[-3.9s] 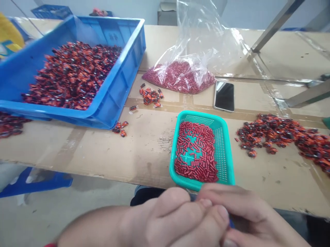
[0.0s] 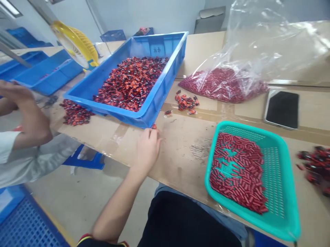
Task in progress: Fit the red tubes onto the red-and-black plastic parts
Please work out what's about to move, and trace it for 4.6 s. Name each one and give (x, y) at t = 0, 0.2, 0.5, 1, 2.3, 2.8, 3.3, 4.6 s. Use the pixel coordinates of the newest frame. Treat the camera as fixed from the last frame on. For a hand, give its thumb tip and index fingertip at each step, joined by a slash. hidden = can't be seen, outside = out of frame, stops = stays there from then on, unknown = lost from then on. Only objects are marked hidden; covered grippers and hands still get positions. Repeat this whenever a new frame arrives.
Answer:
red-and-black plastic part: hidden (157, 131) (183, 153) (218, 182) (255, 220) (260, 213) hidden hidden
red-and-black plastic part: hidden hidden (171, 126) (171, 126) (171, 126) (171, 126) hidden (262, 197)
left hand: (159, 136)/(161, 137) (159, 135)/(161, 134) (186, 153)/(190, 151) (225, 189)/(229, 174) (253, 231)/(254, 243) (263, 228)/(270, 233) (166, 127)/(171, 128) (222, 192)/(250, 191)

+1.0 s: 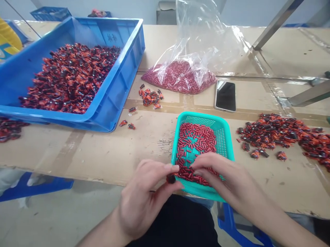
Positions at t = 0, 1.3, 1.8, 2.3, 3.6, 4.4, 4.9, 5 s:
red-and-black plastic part: (171, 178) (199, 206) (203, 196) hidden hidden hidden hidden hidden
red-and-black plastic part: (131, 126) (131, 126) (131, 126) hidden (194, 189) (191, 209) (198, 215) (199, 212)
left hand: (178, 183)/(178, 168) (198, 217)/(200, 227) (204, 211)/(208, 215) (130, 128)/(136, 128) (176, 186)/(194, 180) (181, 207)/(204, 206) (197, 210)/(208, 216) (198, 208)/(207, 212)
right hand: (200, 169)/(193, 170) (209, 211)/(179, 196) (203, 198)/(188, 193) (257, 136)/(264, 136) (195, 189)/(194, 190) (183, 212)/(187, 189) (207, 212)/(186, 226) (209, 208)/(190, 220)

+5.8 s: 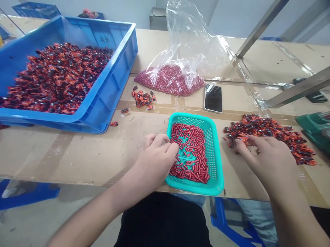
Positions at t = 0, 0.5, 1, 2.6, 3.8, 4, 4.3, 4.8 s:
red-and-black plastic part: hidden (193, 163) hidden (197, 195) hidden hidden hidden hidden
red-and-black plastic part: (114, 124) (114, 124) (114, 124) (114, 124) (127, 132) (129, 133) (156, 157) (172, 174)
left hand: (169, 152)/(173, 158) (186, 162)/(192, 163) (180, 174)/(193, 169) (180, 199)/(202, 194) (113, 129)/(122, 131) (129, 136)/(136, 133) (163, 162)/(162, 154) (174, 180)/(174, 176)
right hand: (238, 140)/(242, 142) (193, 166)/(193, 164) (190, 162)/(185, 161) (191, 203)/(173, 188) unknown

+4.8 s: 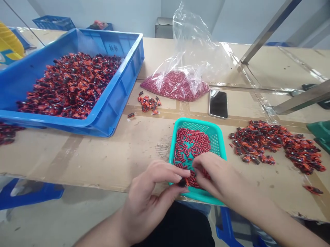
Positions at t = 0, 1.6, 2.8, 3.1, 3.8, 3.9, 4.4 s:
red-and-black plastic part: (181, 182) (202, 202) hidden hidden hidden hidden hidden
red-and-black plastic part: (131, 115) (131, 115) (139, 116) (141, 116) (176, 185) (179, 189) (182, 197)
left hand: (182, 187)/(183, 183) (182, 202)/(204, 204) (138, 119)/(139, 118) (144, 120)/(145, 118) (175, 189)/(172, 189) (178, 195)/(173, 197) (189, 203)/(173, 206)
right hand: (197, 168)/(195, 171) (197, 211)/(198, 187) unknown

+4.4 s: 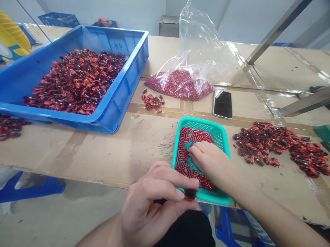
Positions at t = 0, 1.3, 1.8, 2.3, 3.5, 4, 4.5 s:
left hand: (197, 200)/(182, 202) (161, 104)/(158, 99) (46, 151)/(55, 142) (44, 77)/(40, 82) (56, 71)/(37, 77) unknown

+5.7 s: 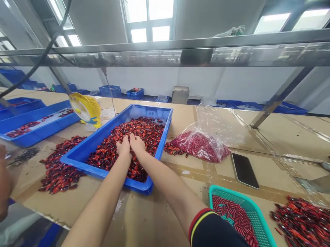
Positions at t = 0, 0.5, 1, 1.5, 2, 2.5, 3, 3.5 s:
large handful of red-and-black parts: (129, 139) (125, 136) (166, 174) (177, 215) (174, 206) (177, 206) (178, 210) (176, 207)
left hand: (129, 136)/(127, 138) (119, 131)/(120, 132) (166, 168)/(160, 165) (174, 207)/(172, 201) (173, 203)/(167, 195) (171, 207)/(169, 196) (172, 213)/(156, 197) outside/(206, 235)
right hand: (129, 142)/(134, 141) (121, 133)/(125, 132) (171, 165)/(164, 161) (177, 208)/(177, 201) (176, 199)/(178, 192) (182, 215)/(184, 193) (183, 178)/(181, 174) (176, 184)/(175, 177)

